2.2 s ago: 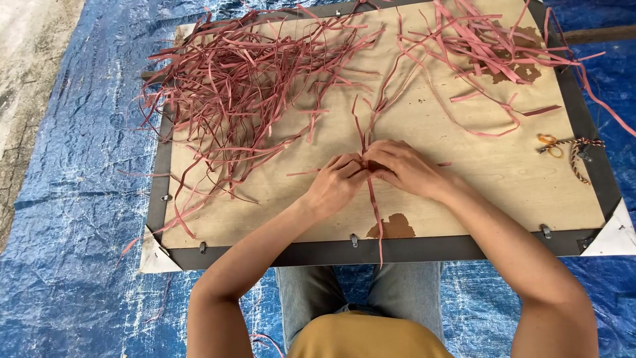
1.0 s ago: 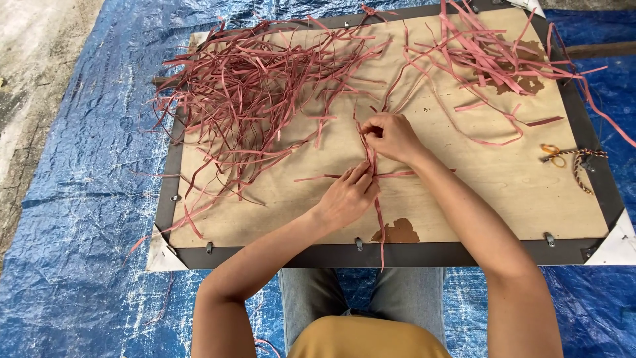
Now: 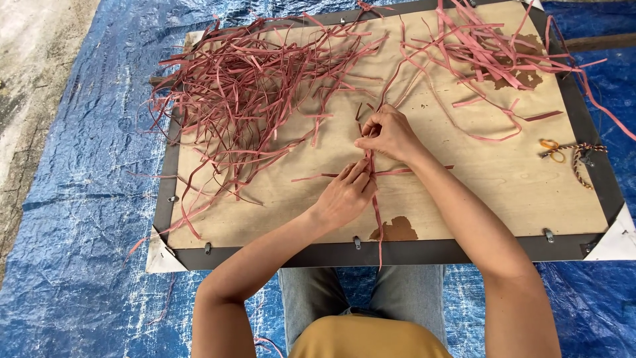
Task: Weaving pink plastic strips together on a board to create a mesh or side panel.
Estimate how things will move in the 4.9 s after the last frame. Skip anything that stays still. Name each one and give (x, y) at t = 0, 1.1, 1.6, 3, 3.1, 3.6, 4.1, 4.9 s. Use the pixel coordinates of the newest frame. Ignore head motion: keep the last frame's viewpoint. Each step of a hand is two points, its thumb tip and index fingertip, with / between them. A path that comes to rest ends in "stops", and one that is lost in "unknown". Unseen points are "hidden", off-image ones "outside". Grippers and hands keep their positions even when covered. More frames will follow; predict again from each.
right hand: (360, 144)/(367, 133) (367, 138)/(373, 131) (363, 144)/(369, 133) (376, 133)/(371, 117) (376, 133)/(371, 118) (366, 130)/(366, 111) (366, 125)/(366, 115) (355, 97)/(349, 83)

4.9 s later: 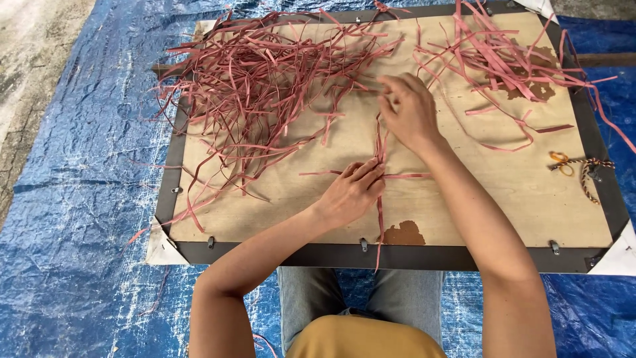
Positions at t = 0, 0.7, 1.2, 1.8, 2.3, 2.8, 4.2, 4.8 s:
long pink plastic strip: hidden (311, 65) (373, 67) (481, 71) (487, 174) (496, 182) (487, 199) (485, 201)
left hand: (380, 186)/(383, 181) (373, 183)/(374, 186) (378, 187)/(376, 187) (383, 192)/(382, 183) (383, 192)/(384, 181) (379, 189)/(384, 182) (377, 187)/(390, 177) (372, 183)/(393, 165)
right hand: (370, 97)/(366, 83) (318, 55)/(327, 62) unknown

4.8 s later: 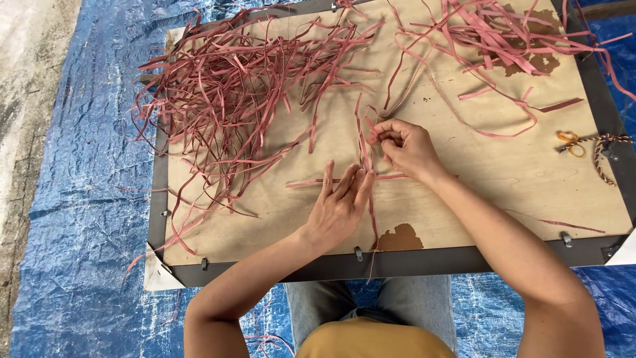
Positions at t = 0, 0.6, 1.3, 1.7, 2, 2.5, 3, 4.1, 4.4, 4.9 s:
long pink plastic strip: (482, 197) (509, 198) (520, 163) (513, 151) (510, 145) (505, 158) (496, 159) (483, 135) (449, 140) (421, 155)
right hand: (387, 143)/(374, 134) (405, 129)/(397, 122) (410, 137)/(405, 139) (397, 148)/(390, 147) (402, 150)/(395, 149) (387, 151)/(391, 155) (386, 154)/(393, 158) (406, 163)/(400, 163) (384, 170)/(379, 170) (389, 170)/(386, 172)

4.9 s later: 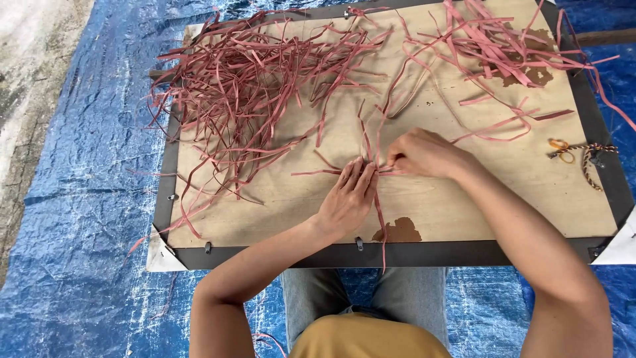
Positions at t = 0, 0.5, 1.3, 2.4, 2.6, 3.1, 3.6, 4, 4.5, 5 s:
long pink plastic strip: (422, 153) (415, 157) (409, 161) (404, 171) (403, 169) (399, 167) (397, 171) stops
left hand: (367, 188)/(376, 174) (366, 188)/(376, 173) (367, 187)/(378, 174) (365, 186)/(378, 175) (371, 189)/(377, 177) (373, 198)/(374, 176) (365, 176)/(365, 179) (365, 181)/(364, 181) (362, 178)/(359, 184) (366, 180)/(365, 176)
right hand: (392, 166)/(388, 168) (388, 167)/(384, 169) (382, 168)/(386, 169) (432, 193)/(422, 183) (389, 177)/(387, 173) (383, 174)/(381, 172) (378, 180)/(376, 178) stops

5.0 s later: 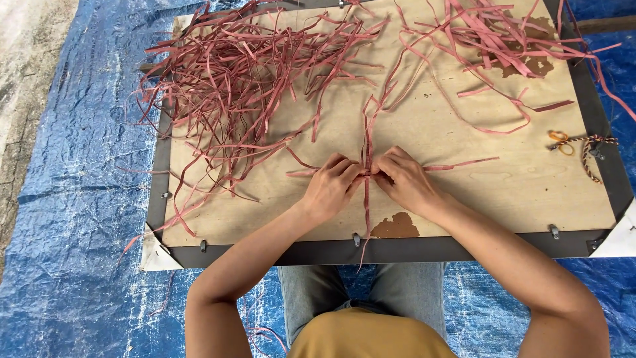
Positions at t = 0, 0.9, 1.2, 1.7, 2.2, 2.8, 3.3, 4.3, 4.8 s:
bent pink plastic strip: hidden hidden hidden (272, 139) (249, 135) (401, 56) (375, 124) (370, 122) (355, 133)
left hand: (364, 176)/(363, 172) (360, 177)/(367, 179) (362, 181)/(370, 176) (361, 185)/(362, 187) (361, 184)/(360, 189) (372, 193)/(370, 176) stops
right hand: (375, 177)/(375, 172) (377, 172)/(374, 167) (375, 165)/(373, 159) (271, 148)/(271, 145) (247, 133)/(247, 131) (395, 82)/(383, 68) (376, 127)/(369, 120) (369, 134)/(363, 133) (369, 147)/(360, 133)

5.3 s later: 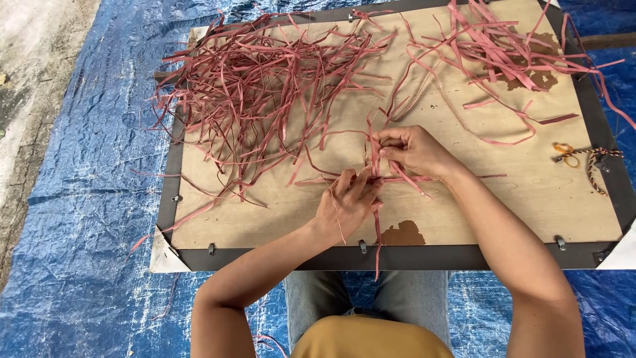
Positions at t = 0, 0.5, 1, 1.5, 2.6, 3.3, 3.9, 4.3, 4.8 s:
bent pink plastic strip: (366, 134) (366, 154) (381, 172) (384, 174) (378, 176) stops
pink plastic strip: hidden hidden hidden hidden hidden hidden (236, 134) (230, 111) (345, 118)
left hand: (380, 201)/(380, 184) (382, 203)/(382, 184) (381, 202)/(381, 183) (381, 200)/(380, 183) (381, 201)/(378, 185) (269, 160)/(266, 151) (248, 152)/(251, 154) (228, 102)/(235, 106) (354, 125)/(356, 131)
right hand: (381, 151)/(373, 136) (382, 161)/(371, 157) (387, 173)/(381, 179) (401, 174)/(395, 177) (384, 184)/(381, 178) (383, 181)/(384, 183) (384, 183)/(384, 183) (384, 183)/(383, 181) (382, 183)/(378, 178)

